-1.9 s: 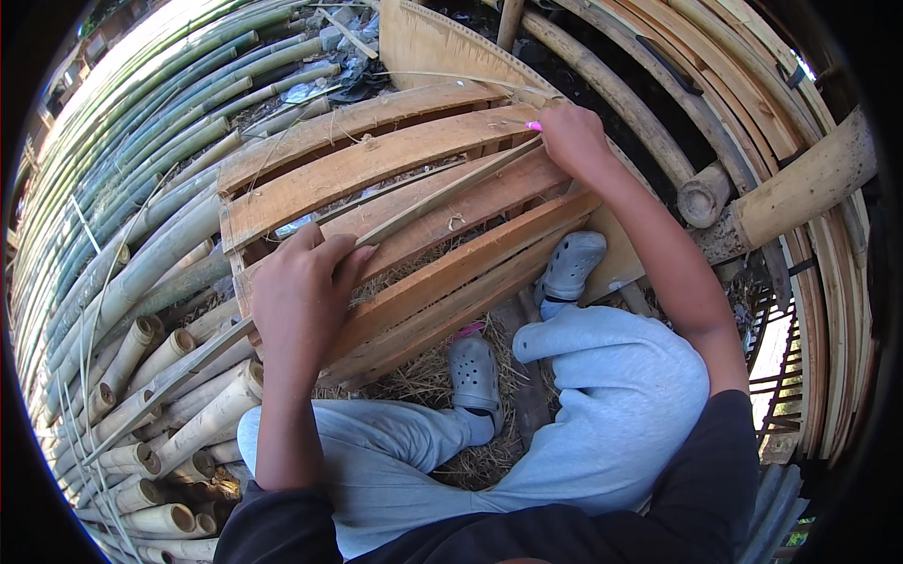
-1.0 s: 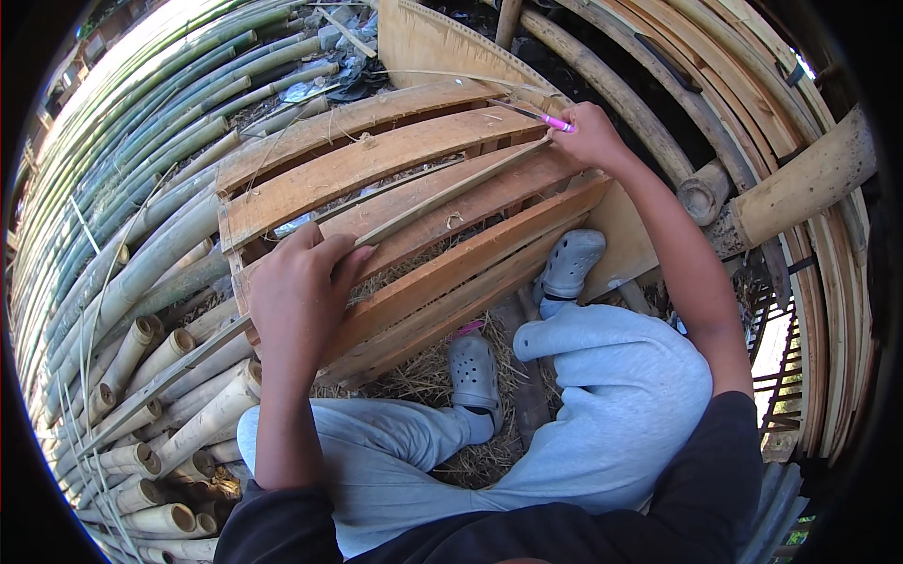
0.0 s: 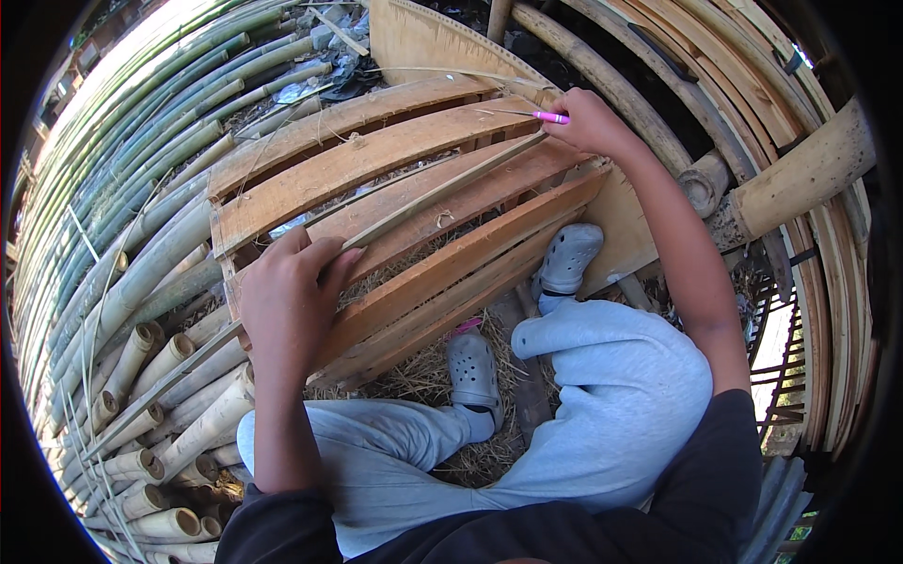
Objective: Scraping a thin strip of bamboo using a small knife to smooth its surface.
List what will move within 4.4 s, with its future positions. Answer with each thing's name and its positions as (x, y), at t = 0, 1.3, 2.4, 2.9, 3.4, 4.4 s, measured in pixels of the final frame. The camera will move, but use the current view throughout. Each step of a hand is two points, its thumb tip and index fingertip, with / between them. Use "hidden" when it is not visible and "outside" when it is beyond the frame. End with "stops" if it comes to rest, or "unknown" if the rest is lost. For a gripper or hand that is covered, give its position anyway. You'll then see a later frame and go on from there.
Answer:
small knife with pink handle: (539, 116) (569, 103) (571, 66) (544, 117) (533, 123) (582, 96)
right hand: (550, 127)/(551, 125) (568, 112)/(569, 116) (549, 74)/(557, 88) (541, 132)/(551, 126) (547, 130)/(554, 125) (576, 98)/(582, 109)

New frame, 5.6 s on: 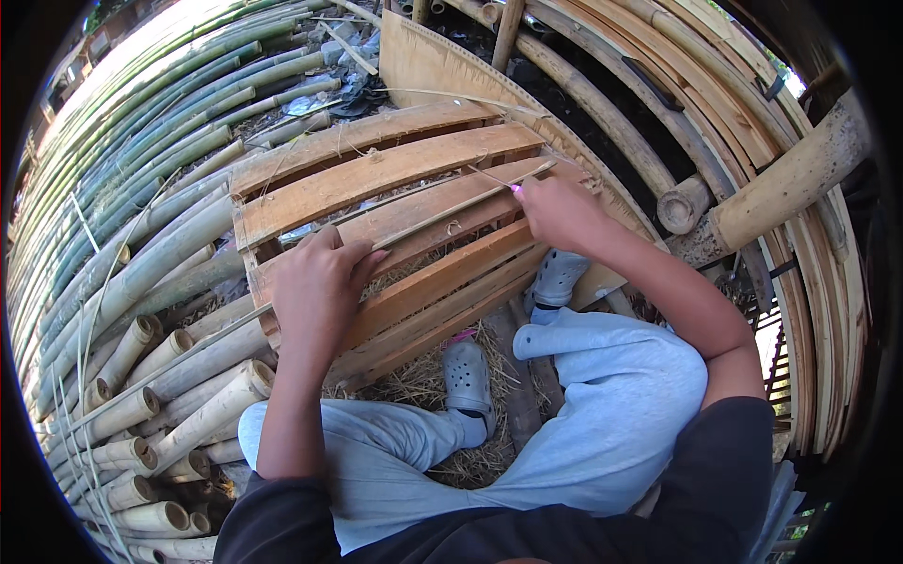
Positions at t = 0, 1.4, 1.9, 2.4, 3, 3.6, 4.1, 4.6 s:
small knife with pink handle: (514, 188) (516, 178) (471, 212) (495, 184) (527, 166) (418, 232) (427, 222) (464, 198)
right hand: (523, 192)/(537, 199) (514, 187)/(529, 199) (486, 208)/(505, 218) (513, 183)/(530, 197) (520, 174)/(534, 188) (434, 235)/(459, 241) (440, 225)/(464, 229) (468, 212)/(482, 221)

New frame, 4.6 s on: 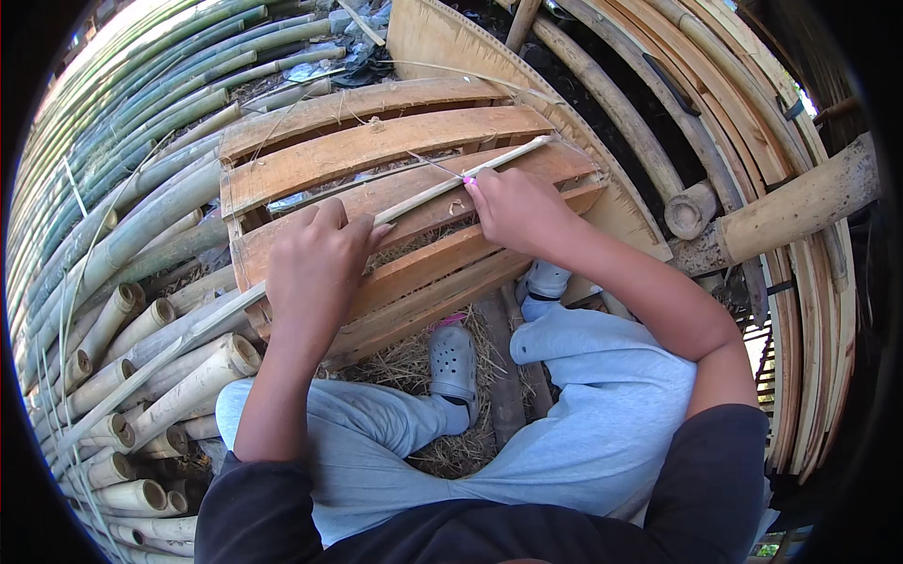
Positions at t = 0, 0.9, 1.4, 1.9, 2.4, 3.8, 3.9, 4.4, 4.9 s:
small knife with pink handle: (467, 179) (485, 172) (532, 157) (477, 185) (438, 211) (461, 211) (506, 179) (570, 159) (548, 161)
right hand: (469, 194)/(483, 204) (493, 188)/(505, 193) (531, 182)/(534, 183) (480, 199)/(497, 212) (452, 219)/(477, 230) (482, 213)/(503, 224) (522, 184)/(537, 201) (557, 174)/(567, 181) (544, 170)/(557, 188)

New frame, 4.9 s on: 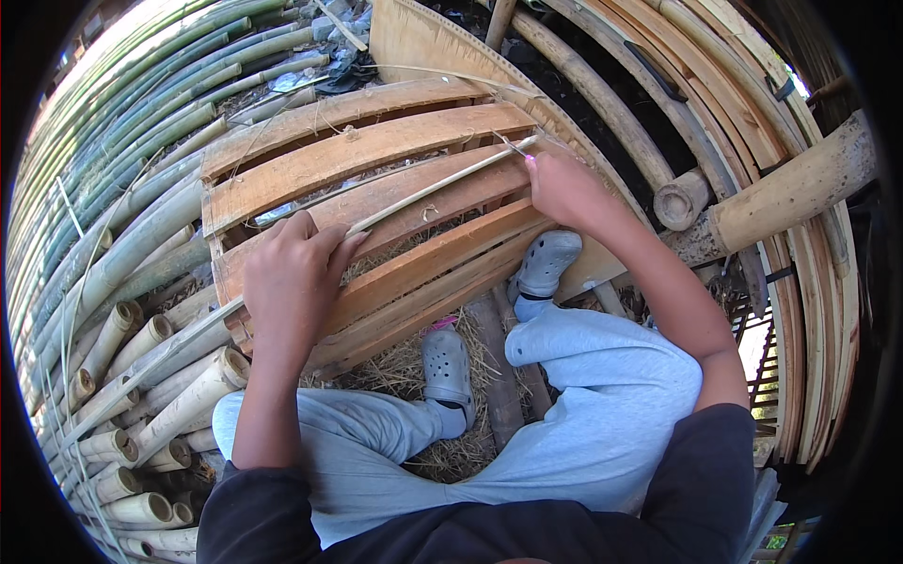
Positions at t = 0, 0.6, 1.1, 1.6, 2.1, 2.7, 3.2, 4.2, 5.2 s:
thin bamboo strip: (356, 227) (354, 229) (353, 236) (323, 243) (329, 251) (329, 260) (324, 251) (335, 240) (341, 239)
small knife with pink handle: (528, 158) (492, 156) (473, 167) (467, 164) (454, 159) (464, 158) (449, 169) (405, 216) (439, 181)
left hand: (353, 239)/(333, 235) (350, 240)/(333, 242) (346, 247)/(333, 238) (299, 265)/(285, 256) (322, 269)/(311, 265) (317, 282)/(310, 273) (313, 265)/(310, 253) (335, 256)/(327, 238) (339, 254)/(330, 239)
right hand: (524, 167)/(539, 185) (499, 146)/(512, 163) (475, 178)/(483, 173) (466, 178)/(475, 173) (455, 178)/(455, 161) (466, 172)/(465, 154) (456, 175)/(467, 174) (419, 223)/(443, 219) (449, 193)/(463, 193)

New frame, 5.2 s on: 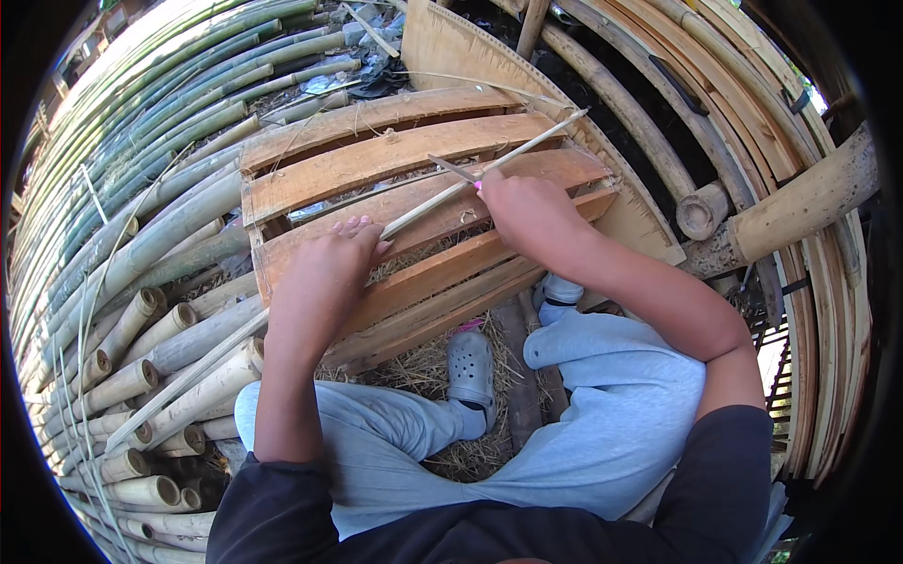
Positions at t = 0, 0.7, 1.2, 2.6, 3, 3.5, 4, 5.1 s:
small knife with pink handle: (477, 183) (542, 144) (534, 147) (506, 161) (476, 182) (515, 152) (523, 152) (459, 204)
right hand: (486, 196)/(499, 196) (545, 167)/(549, 165) (537, 164)/(542, 162) (502, 183)/(512, 183) (493, 188)/(508, 190) (513, 169)/(526, 172) (532, 173)/(539, 170) (485, 204)/(498, 202)

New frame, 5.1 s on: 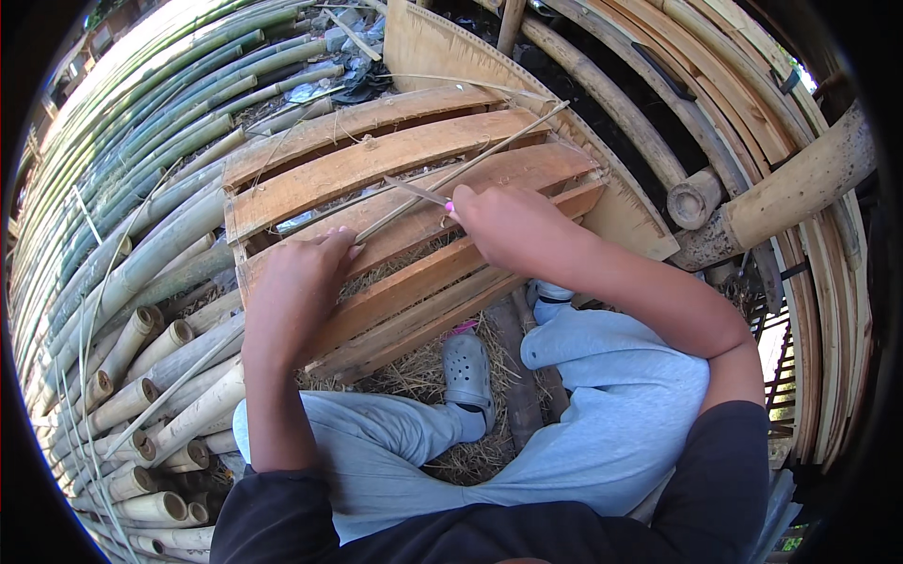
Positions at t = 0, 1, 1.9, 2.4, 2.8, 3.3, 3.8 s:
small knife with pink handle: (449, 206) (474, 173) (490, 160) (496, 157) (527, 142) (520, 145) (518, 152)
left hand: (354, 253)/(346, 248) (360, 251)/(354, 243) (358, 254)/(358, 236) (367, 248)/(365, 233) (360, 247)/(356, 237) stops
right hand: (474, 205)/(488, 202) (475, 195)/(484, 194) (486, 181)/(498, 184) (505, 170)/(515, 172) (520, 161)/(529, 165) (525, 160)/(534, 163) (517, 173)/(528, 176)

